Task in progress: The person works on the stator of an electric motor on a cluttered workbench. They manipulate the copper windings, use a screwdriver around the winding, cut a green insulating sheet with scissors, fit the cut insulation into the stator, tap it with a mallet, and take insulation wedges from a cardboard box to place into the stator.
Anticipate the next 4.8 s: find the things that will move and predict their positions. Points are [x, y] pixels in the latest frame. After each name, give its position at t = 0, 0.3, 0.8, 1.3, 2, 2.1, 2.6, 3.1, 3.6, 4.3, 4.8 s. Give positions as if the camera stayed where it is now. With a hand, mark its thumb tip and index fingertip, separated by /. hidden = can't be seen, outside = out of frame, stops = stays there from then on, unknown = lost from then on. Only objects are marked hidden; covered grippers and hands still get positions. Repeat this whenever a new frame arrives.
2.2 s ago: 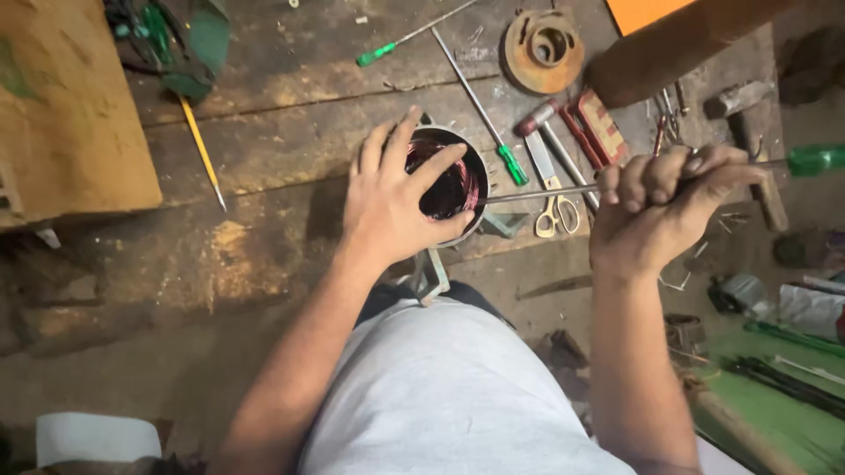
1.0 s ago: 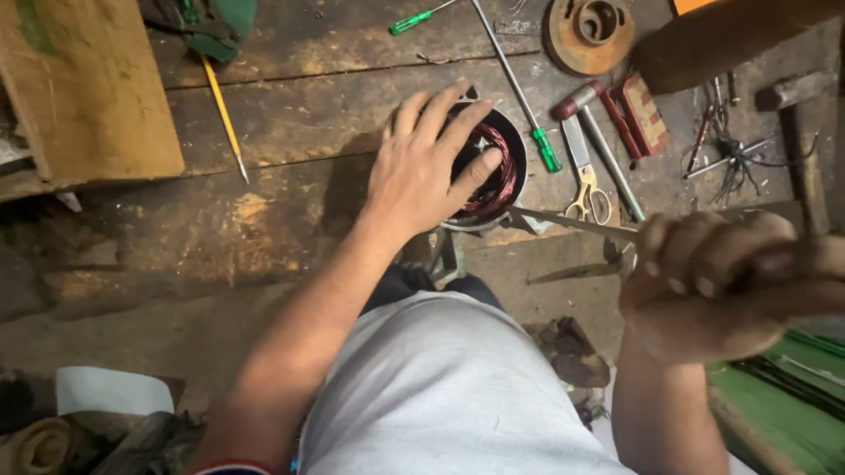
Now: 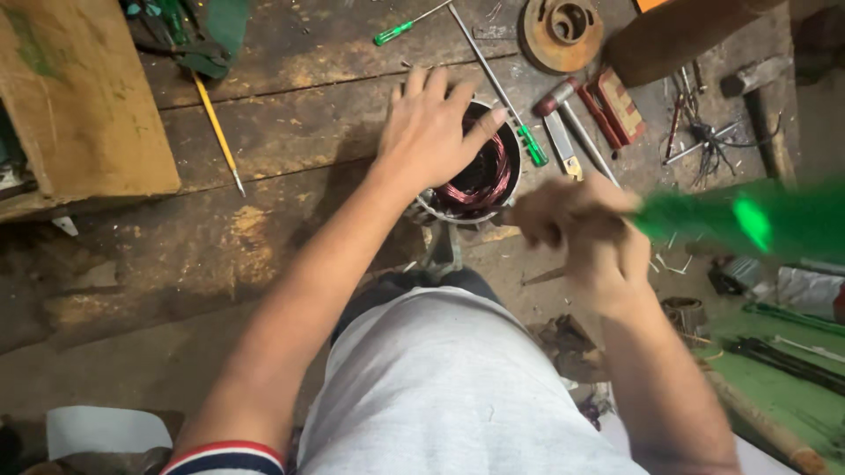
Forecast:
long green-handled screwdriver: [634, 222] [521, 47] [738, 263] [698, 178] [740, 88] [663, 78] [816, 196] [744, 236] [707, 131] [543, 45] [530, 2]
motor stator with copper windings: [465, 164] [465, 149] [488, 146] [510, 166] [525, 180] [528, 179] [563, 166] [541, 162] [529, 146] [478, 120] [473, 121]
left hand: [501, 118]/[474, 78] [472, 101]/[477, 65] [524, 95]/[510, 76] [545, 118]/[531, 103] [566, 146]/[553, 135] [561, 145]/[551, 130] [578, 204]/[560, 182] [544, 235]/[532, 198] [536, 165]/[503, 123] [465, 125]/[449, 94] [462, 130]/[449, 100]
right hand: [584, 211]/[567, 229] [497, 29]/[490, 102] [750, 253]/[683, 256] [629, 187]/[614, 215] [659, 95]/[639, 155] [629, 65]/[618, 130] outside/[750, 198] [810, 219]/[730, 244] outside/[822, 134] [640, 32]/[632, 56] outside

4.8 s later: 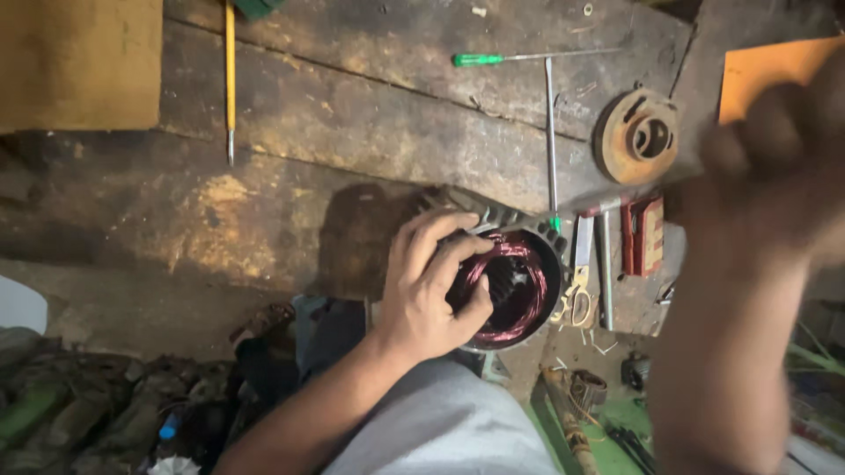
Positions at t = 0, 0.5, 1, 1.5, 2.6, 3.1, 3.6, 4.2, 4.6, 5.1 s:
long green-handled screwdriver: [640, 193] [613, 257] [602, 231] [606, 376] [629, 263] [728, 364] [630, 447] [723, 393] [547, 209] [505, 179]
motor stator with copper windings: [502, 284] [485, 267] [482, 281] [489, 302] [515, 400] [608, 386] [620, 416] outside [597, 436] [575, 394]
left hand: [483, 281]/[485, 244] [480, 280]/[479, 239] [488, 284]/[467, 239] [497, 306]/[455, 245] [488, 310]/[471, 268] [531, 306]/[521, 278] [536, 325]/[519, 290] [538, 400]/[559, 373] [503, 380]/[499, 344] [444, 362]/[514, 322]
right hand: outside/[815, 123] [764, 292]/[741, 296] outside/[724, 226] outside/[635, 466] outside/[751, 368] outside/[776, 435] outside outside [592, 304]/[594, 273] [529, 339]/[609, 276]

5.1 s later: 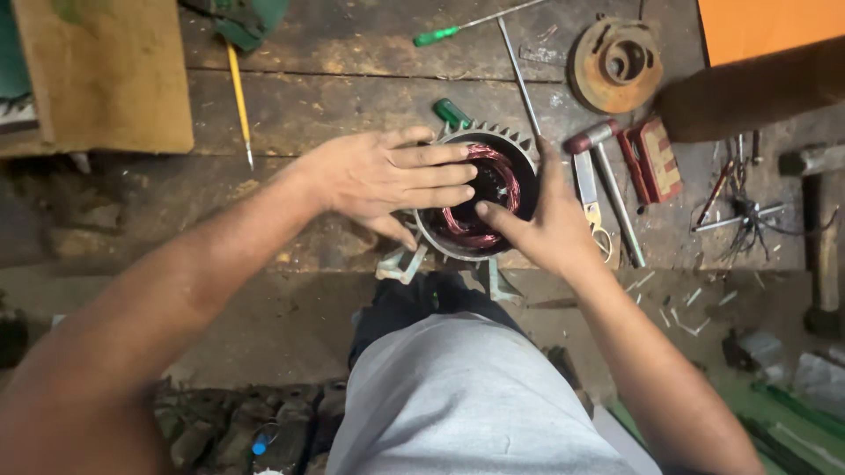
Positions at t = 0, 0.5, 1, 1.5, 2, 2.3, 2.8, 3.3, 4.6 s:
motor stator with copper windings: [478, 193] [479, 200] [481, 195] [492, 193] [501, 188] [508, 185] [488, 178] stops
small green insulation sheet: [253, 20] [253, 20] [253, 20] [253, 20] [253, 20] [253, 20] [253, 20] [250, 4] [498, 231]
left hand: [410, 245]/[462, 192] [431, 232]/[439, 183] [448, 228]/[438, 204] [468, 203]/[457, 192] [480, 190]/[469, 180] [493, 176]/[478, 176] [354, 123]/[340, 109] [217, 31]/[229, 33] [516, 257]/[502, 229]
right hand: [483, 209]/[550, 134] [504, 190]/[539, 138] [532, 216]/[542, 182] [541, 192]/[536, 187] [538, 180]/[535, 176] [535, 173]/[533, 168] [569, 212]/[568, 194] [513, 309]/[516, 290] [604, 259]/[619, 244]

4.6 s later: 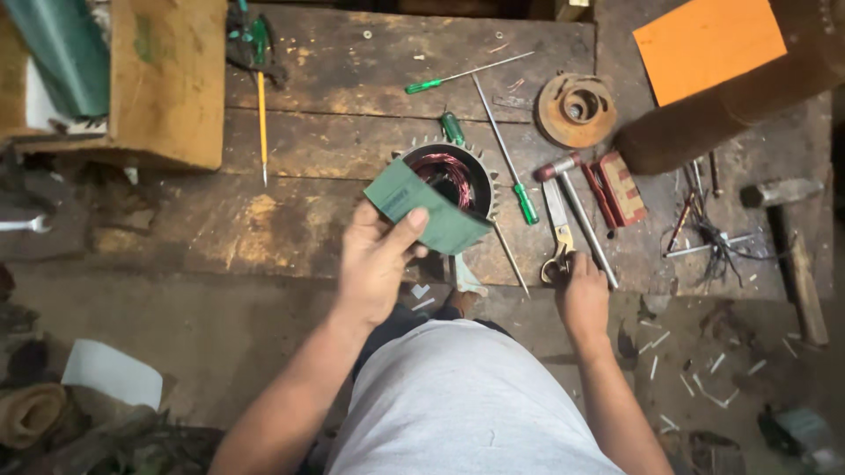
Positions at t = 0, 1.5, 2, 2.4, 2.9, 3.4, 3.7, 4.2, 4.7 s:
gold-handled scissors: [561, 235] [593, 273] [587, 262] [596, 259] [601, 247] [618, 225] [605, 231] [582, 265] [561, 242]
small green insulation sheet: [425, 211] [619, 184] [620, 193] [622, 230] [609, 243] [629, 285] [600, 278] [570, 283] [518, 263]
left hand: [419, 214]/[412, 194] [602, 216]/[565, 152] [612, 224]/[580, 151] [611, 255]/[589, 187] [597, 265]/[585, 203] [609, 277]/[640, 273] [614, 245]/[607, 230] [584, 249]/[579, 236] [524, 218]/[516, 202]
right hand: [552, 264]/[565, 250] [623, 339]/[595, 312] [592, 332]/[592, 327] [609, 318]/[593, 315] [624, 313]/[614, 313] [632, 291]/[607, 284] [601, 296]/[595, 294] [598, 336]/[610, 323] [575, 277]/[589, 274]

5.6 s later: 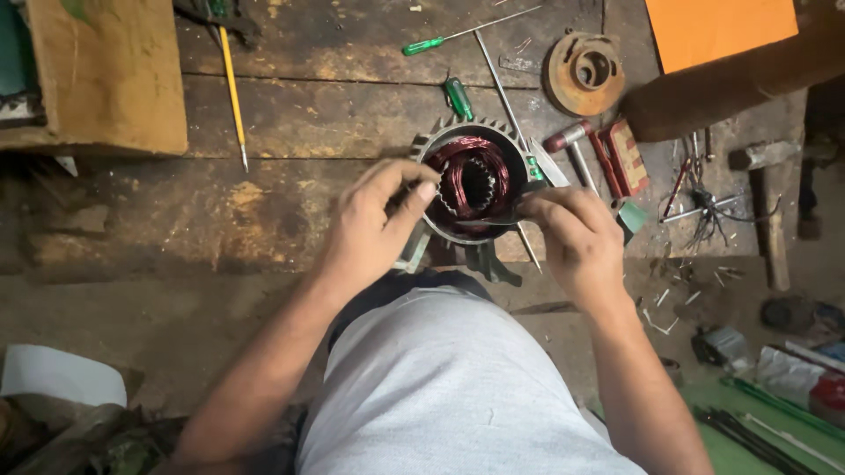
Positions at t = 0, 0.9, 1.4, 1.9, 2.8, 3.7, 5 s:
motor stator with copper windings: [471, 182] [455, 171] [455, 167] [454, 160] [484, 151] [524, 82] [442, 165]
small green insulation sheet: [495, 220] [452, 222] [456, 214] [473, 209] hidden hidden hidden
left hand: [432, 186]/[430, 173] [418, 218]/[435, 202] [426, 224]/[437, 209] [438, 231]/[451, 208] [443, 225]/[459, 195] [485, 162]/[471, 160] [92, 70]/[27, 46]
right hand: [539, 212]/[527, 204] [489, 236]/[472, 205] [483, 239]/[467, 202] [510, 213]/[489, 187] [531, 200]/[521, 181] [538, 155]/[538, 134] [558, 227]/[569, 186]

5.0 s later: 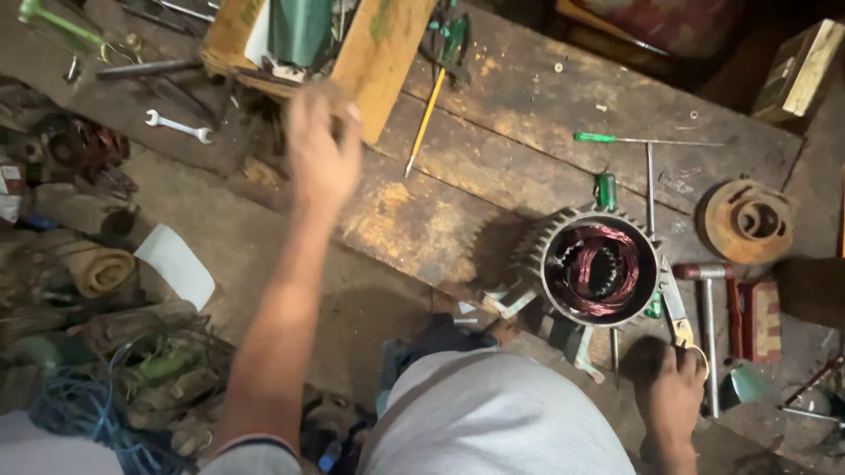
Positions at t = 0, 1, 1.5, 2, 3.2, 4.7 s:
gold-handled scissors: [679, 323] [679, 323] [679, 323] [679, 323] [628, 382] [605, 365]
large curled green insulation sheet: [301, 33] [677, 357] outside [679, 280] [710, 290] [740, 316]
left hand: [358, 95]/[332, 70] [446, 358]/[510, 275] [613, 330]/[617, 205] [553, 314]/[527, 300] [661, 351]/[645, 287] [673, 355]/[634, 275]
right hand: [640, 361]/[669, 329] [760, 411]/[799, 321] [776, 429]/[792, 393] [665, 338]/[641, 332] outside/[665, 470] outside

